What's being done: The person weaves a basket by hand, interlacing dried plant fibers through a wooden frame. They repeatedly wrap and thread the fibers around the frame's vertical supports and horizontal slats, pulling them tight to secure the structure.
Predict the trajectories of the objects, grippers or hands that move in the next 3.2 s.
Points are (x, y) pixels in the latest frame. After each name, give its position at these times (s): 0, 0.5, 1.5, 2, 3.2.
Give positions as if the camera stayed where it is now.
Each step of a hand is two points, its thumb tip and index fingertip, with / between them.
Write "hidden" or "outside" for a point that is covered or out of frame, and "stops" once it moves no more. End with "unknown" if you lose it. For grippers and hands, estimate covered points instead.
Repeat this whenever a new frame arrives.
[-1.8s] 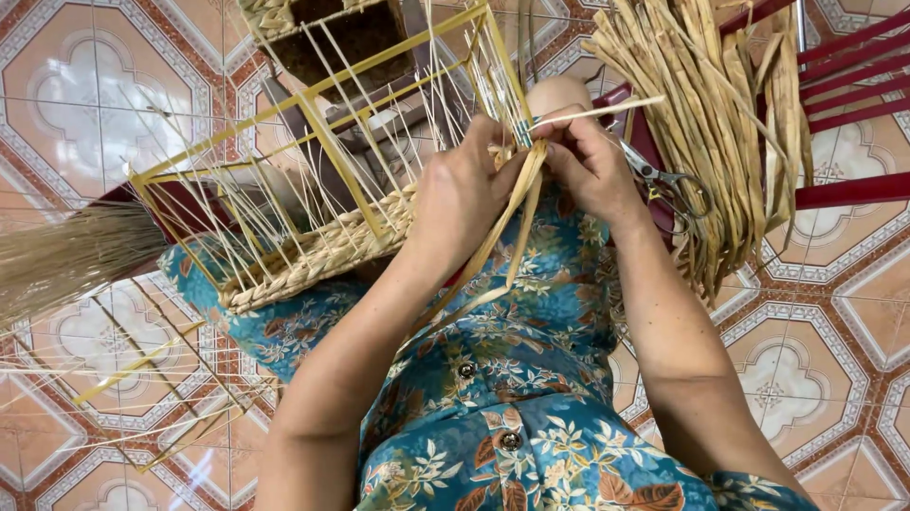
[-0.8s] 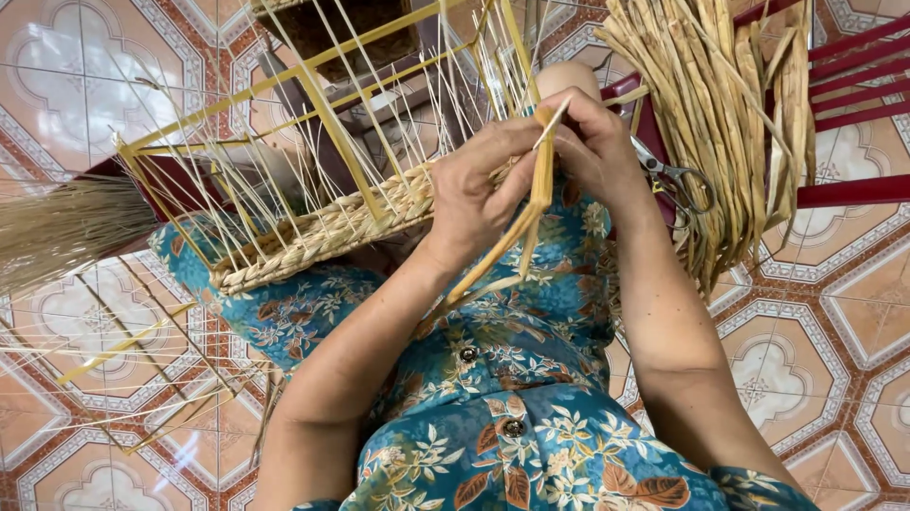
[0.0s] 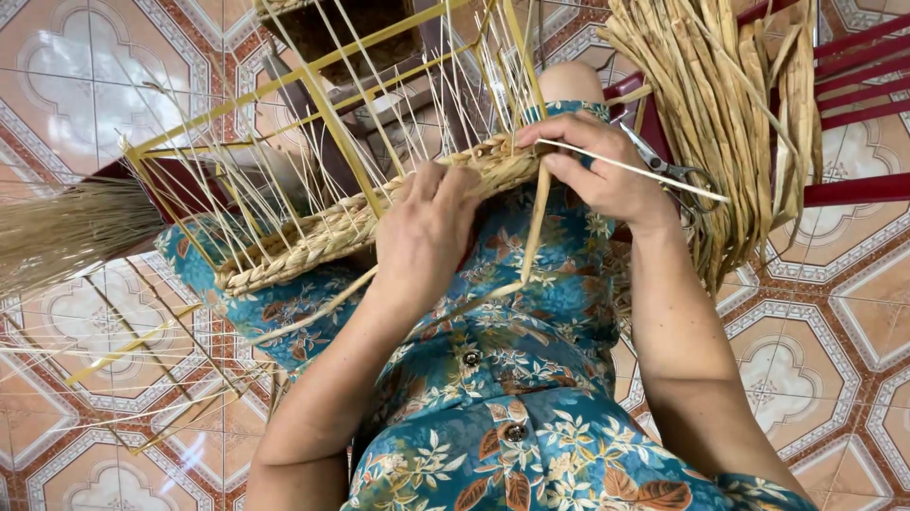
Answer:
long dried fiber strand: (377, 267) (388, 263) (362, 143) (354, 283) (384, 222)
long dried fiber strand: (525, 277) (437, 232) (445, 235) (463, 230) (420, 261)
left hand: (477, 201)/(471, 170) (481, 211)/(488, 185) (394, 103)/(406, 47) (446, 214)/(434, 210) (372, 256)/(373, 237)
right hand: (542, 151)/(529, 140) (572, 118)/(562, 110) (513, 143)/(511, 135) (517, 141)/(516, 133) (730, 103)/(726, 100)

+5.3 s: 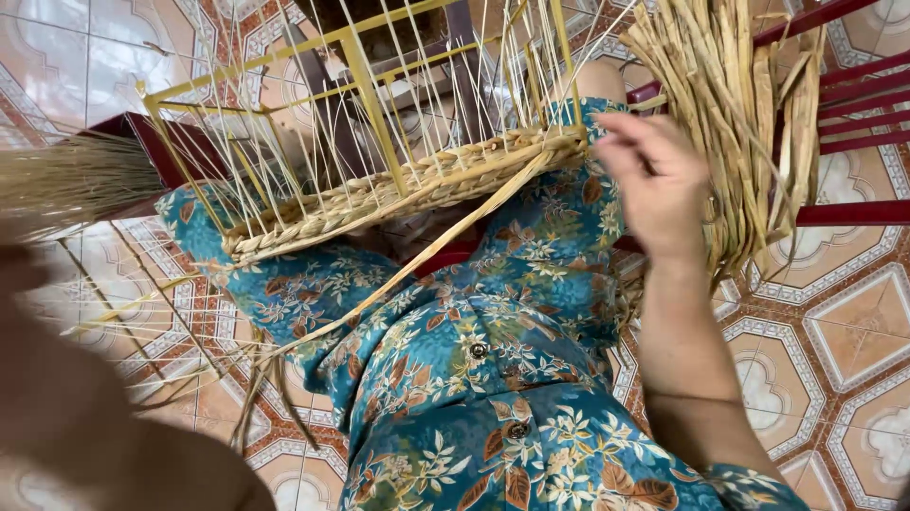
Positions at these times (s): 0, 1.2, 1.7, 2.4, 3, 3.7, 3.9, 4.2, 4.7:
long dried fiber strand: (391, 210) (396, 210) (432, 169) (396, 151) (369, 280) hidden hidden hidden hidden
long dried fiber strand: (419, 261) (346, 238) (398, 218) (454, 236) (456, 236) (382, 265) (428, 212) (378, 108) (414, 207)
left hand: (135, 259)/(176, 237) (537, 216)/(530, 142) (441, 149)/(430, 139) (483, 95)/(500, 86) (408, 186)/(341, 139) (473, 198)/(476, 176) (455, 189)/(458, 171) (469, 159)/(444, 153) (482, 120)/(496, 135)
right hand: (611, 140)/(612, 115) (541, 117)/(545, 115) (512, 167)/(509, 151) (521, 141)/(516, 134) (500, 156)/(503, 149) (514, 146)/(512, 133) (505, 158)/(495, 150) (488, 161)/(495, 154) (503, 143)/(503, 143)

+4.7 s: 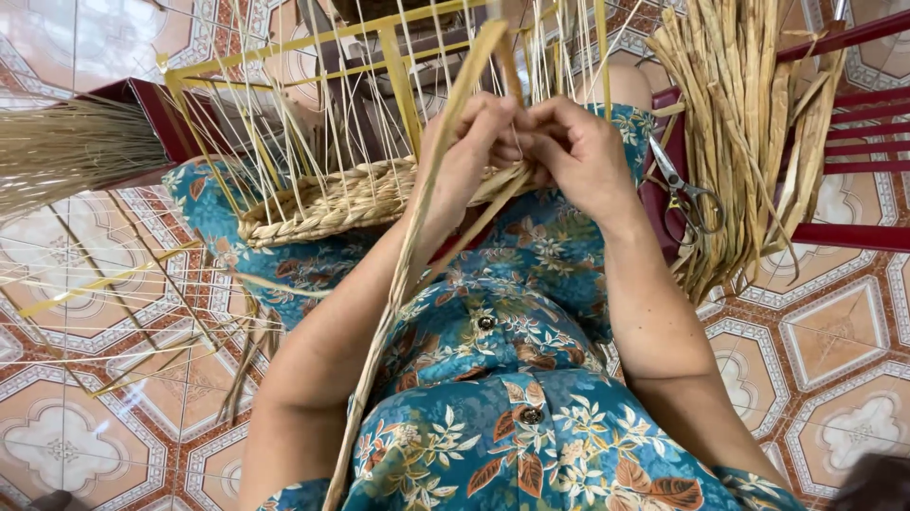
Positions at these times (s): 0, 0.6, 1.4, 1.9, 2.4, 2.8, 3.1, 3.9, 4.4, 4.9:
partly woven basket with yellow frame: (404, 116) (407, 119) (405, 122) (402, 117) (399, 121) (398, 123) (395, 123) (400, 125) (401, 129) (400, 135)
long dried fiber strand: (427, 192) (342, 178) (450, 174) (396, 137) (287, 263) (275, 204) (292, 229) (396, 182) (420, 207) (370, 211)
left hand: (510, 106)/(521, 123) (460, 183)/(438, 129) (468, 190)/(440, 157) (478, 125)/(487, 121) (471, 182)/(412, 86) (459, 226)/(442, 180) (436, 211)/(449, 175) (451, 115)/(465, 123) (406, 208)/(397, 192) (423, 213)/(412, 198)
right hand: (527, 132)/(527, 132) (518, 157)/(512, 145) (488, 178)/(487, 164) (513, 150)/(513, 140) (485, 163)/(478, 159) (491, 153)/(489, 147) (498, 153)/(492, 150) (488, 155)/(484, 152) (471, 175)/(463, 168) (464, 187)/(456, 173)

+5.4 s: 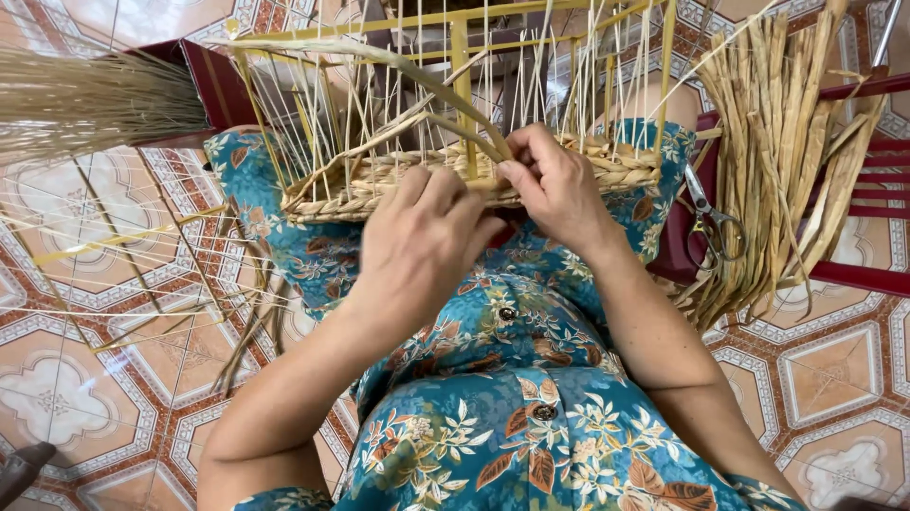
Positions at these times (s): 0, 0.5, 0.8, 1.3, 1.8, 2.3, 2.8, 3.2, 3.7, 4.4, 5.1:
long dried fiber strand: (419, 78) (438, 41) (445, 39) (402, 103) (348, 198) (389, 203) (358, 121) (398, 35) (433, 150) (322, 202) (349, 123)
left hand: (482, 206)/(467, 185) (463, 307)/(460, 270) (437, 246)/(428, 220) (477, 124)/(504, 125) (439, 202)/(444, 189) (446, 192)/(435, 187) (473, 171)/(473, 139) (471, 131)/(458, 118) (438, 170)/(442, 162) (439, 257)/(401, 216) (446, 194)/(412, 186)
right hand: (505, 161)/(511, 151) (516, 159)/(517, 145) (516, 157)/(516, 143) (519, 149)/(519, 150) (501, 165)/(506, 158) (484, 187)/(478, 165) (501, 154)/(508, 129) (484, 157)/(492, 155) (489, 157)/(484, 160) (535, 152)/(523, 144) (459, 170)/(460, 163)

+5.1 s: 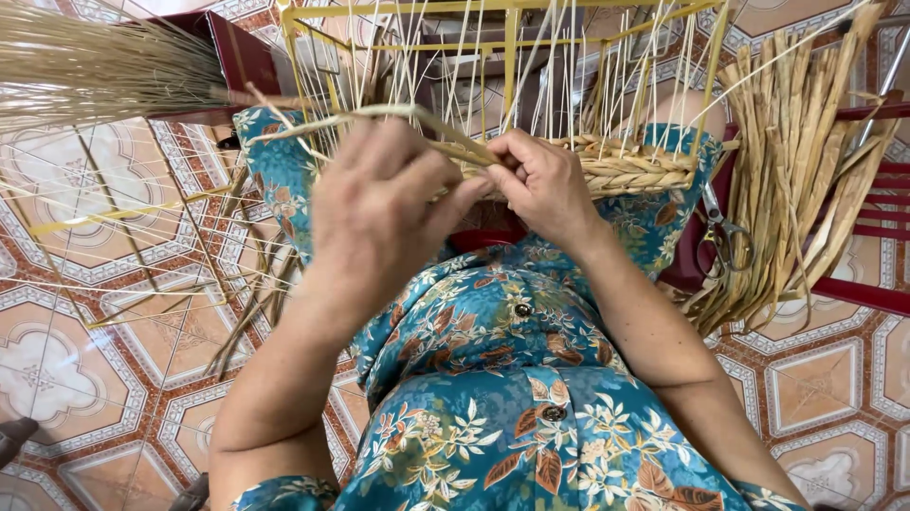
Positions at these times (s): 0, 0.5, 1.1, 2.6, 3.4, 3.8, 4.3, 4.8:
partly woven basket with yellow frame: (506, 97) (510, 98) (509, 96) (509, 99) (496, 111) (498, 116) (518, 110) (521, 141)
long dried fiber strand: (391, 111) (402, 111) (348, 172) (312, 190) hidden hidden hidden hidden
dried fiber strip with brown tip: hidden hidden hidden hidden (880, 143) (858, 149) outside (476, 255)
left hand: (485, 187)/(451, 177) (449, 127)/(477, 138) (451, 195)/(437, 156) (435, 196)/(422, 160) (349, 137)/(346, 115) (357, 158)/(357, 135) (364, 142)/(352, 115) (323, 231)/(363, 199)
right hand: (488, 166)/(489, 160) (503, 162)/(507, 154) (493, 162)/(498, 155) (466, 178)/(457, 163) (867, 146)/(871, 131) (833, 175)/(842, 174) outside (531, 268)/(518, 246)

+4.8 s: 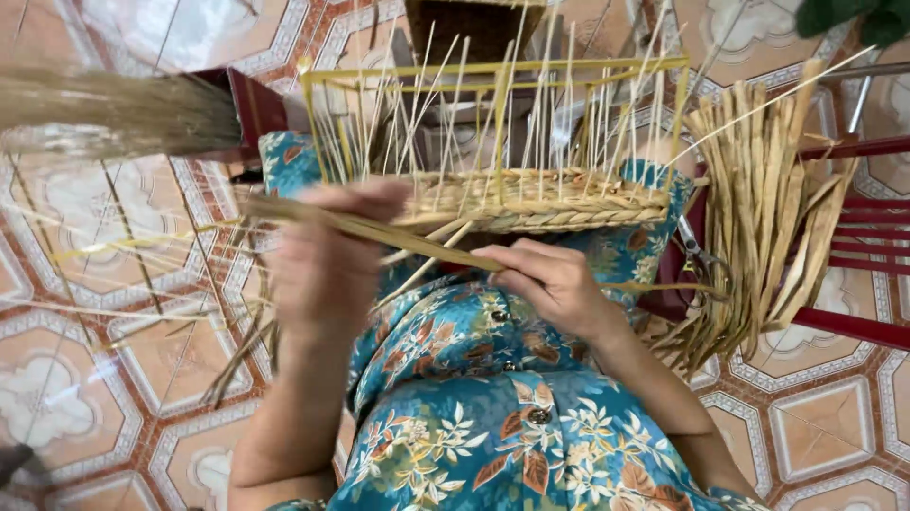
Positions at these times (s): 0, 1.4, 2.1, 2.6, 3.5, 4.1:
partly woven basket with yellow frame: (495, 149) (492, 128) (497, 125) stops
dried fiber strip with brown tip: (448, 253) (308, 255) (317, 254) (398, 135) (402, 263) (288, 205)
left hand: (300, 221)/(339, 195) (455, 203)/(451, 184) (438, 225)/(444, 181) (422, 192)/(403, 187) (402, 201)/(400, 185) (388, 199)/(392, 186)
right hand: (505, 270)/(492, 248) (481, 223)/(480, 211) (473, 155)/(475, 152) (447, 183)/(452, 174) (447, 185)/(445, 175) (435, 198)/(425, 170)

